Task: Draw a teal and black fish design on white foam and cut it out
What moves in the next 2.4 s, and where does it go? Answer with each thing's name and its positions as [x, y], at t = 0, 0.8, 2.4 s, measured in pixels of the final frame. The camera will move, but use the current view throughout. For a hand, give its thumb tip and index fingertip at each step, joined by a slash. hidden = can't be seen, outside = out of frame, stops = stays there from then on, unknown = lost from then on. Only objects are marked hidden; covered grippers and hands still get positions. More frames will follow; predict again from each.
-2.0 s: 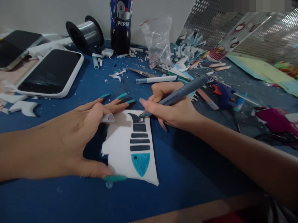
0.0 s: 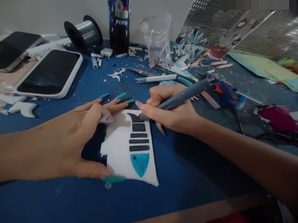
white foam piece with fish drawing: [131, 146] [131, 146] [125, 116]
grey-barrelled black marker: [176, 99] [177, 99] [177, 80]
translucent marker cap: [107, 118] [107, 118] [78, 93]
left hand: [110, 165]/[111, 126] [109, 166]/[117, 120] [111, 132]/[97, 88]
right hand: [138, 107]/[171, 110] [139, 103]/[170, 111] [155, 68]/[158, 77]

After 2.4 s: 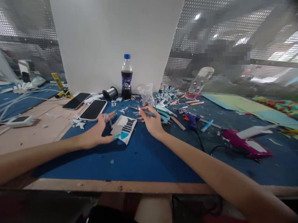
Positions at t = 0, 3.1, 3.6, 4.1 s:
white foam piece with fish drawing: [124, 129] [116, 131] [125, 126] [123, 125]
grey-barrelled black marker: [150, 113] [134, 113] [136, 109] [131, 117]
left hand: [117, 135]/[113, 116] [108, 140]/[112, 124] [116, 131]/[115, 123] [120, 130]/[117, 125]
right hand: [138, 108]/[141, 112] [130, 112]/[144, 120] [147, 104]/[140, 115] [135, 115]/[134, 123]

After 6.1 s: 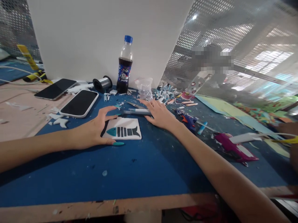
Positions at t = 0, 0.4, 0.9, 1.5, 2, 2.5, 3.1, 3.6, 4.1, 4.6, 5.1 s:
white foam piece with fish drawing: [122, 129] [123, 129] [121, 122] [126, 132] [122, 133] [124, 137] [121, 123] [130, 134] [120, 137] [116, 137] [115, 138]
grey-barrelled black marker: [136, 113] [135, 107] [131, 109] stops
translucent marker cap: [123, 113] [121, 110] hidden hidden hidden [120, 103] stops
green craft knife: [161, 109] [161, 109] [161, 109] [161, 109] [159, 103] [155, 103] [144, 105] [142, 106] [125, 104] [128, 123] hidden
left hand: [115, 139]/[115, 109] [116, 136]/[115, 110] [116, 131]/[114, 108] [115, 140]/[120, 115] [116, 148]/[121, 117] [114, 160]/[125, 121] [117, 135]/[115, 110] [120, 160]/[120, 112] [113, 154]/[118, 112] [106, 155]/[119, 116] [110, 151]/[118, 115]
right hand: [145, 113]/[139, 100] [148, 107]/[146, 102] [150, 108]/[150, 104] [157, 108]/[159, 104] [160, 106]/[162, 105] [169, 106]/[163, 101] [142, 111]/[143, 117] [140, 108]/[140, 117] [138, 105]/[137, 118] [143, 131]/[125, 122] [142, 137]/[124, 135]

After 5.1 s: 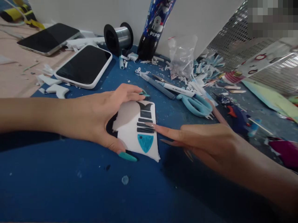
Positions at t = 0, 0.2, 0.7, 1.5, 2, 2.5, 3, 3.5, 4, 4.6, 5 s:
left hand: [131, 149]/[143, 93] [129, 151]/[143, 94] [132, 147]/[142, 94] [132, 139]/[141, 94] [130, 144]/[141, 94] [132, 147]/[142, 93] [132, 148]/[142, 92] [137, 150]/[142, 94] [128, 151]/[144, 94] [133, 149]/[143, 92] [128, 150]/[144, 91]
right hand: [182, 135]/[154, 127] [182, 134]/[152, 130] [185, 138]/[152, 135] [183, 138]/[149, 133] [186, 136]/[148, 132] [190, 137]/[149, 131] [190, 135]/[148, 133] [186, 136]/[146, 134] [189, 139]/[146, 134] [188, 138]/[145, 133] [190, 137]/[145, 133]

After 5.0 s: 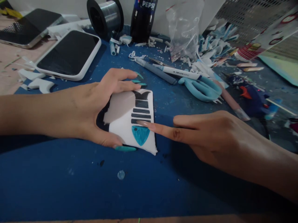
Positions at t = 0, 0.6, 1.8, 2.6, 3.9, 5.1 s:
left hand: [123, 143]/[138, 77] [116, 140]/[140, 81] [128, 139]/[137, 75] [116, 145]/[139, 75] [128, 142]/[139, 77] [113, 138]/[141, 79]
right hand: [194, 124]/[143, 125] [199, 127]/[146, 126] [203, 131]/[181, 119] [183, 123]/[143, 121] [195, 125]/[142, 121] [193, 121]/[145, 123]

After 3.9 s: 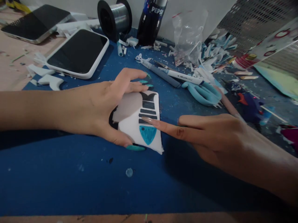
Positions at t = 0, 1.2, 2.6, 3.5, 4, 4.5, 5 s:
left hand: [137, 141]/[147, 79] [119, 137]/[149, 81] [129, 140]/[145, 81] [125, 143]/[147, 78] [128, 143]/[147, 78] stops

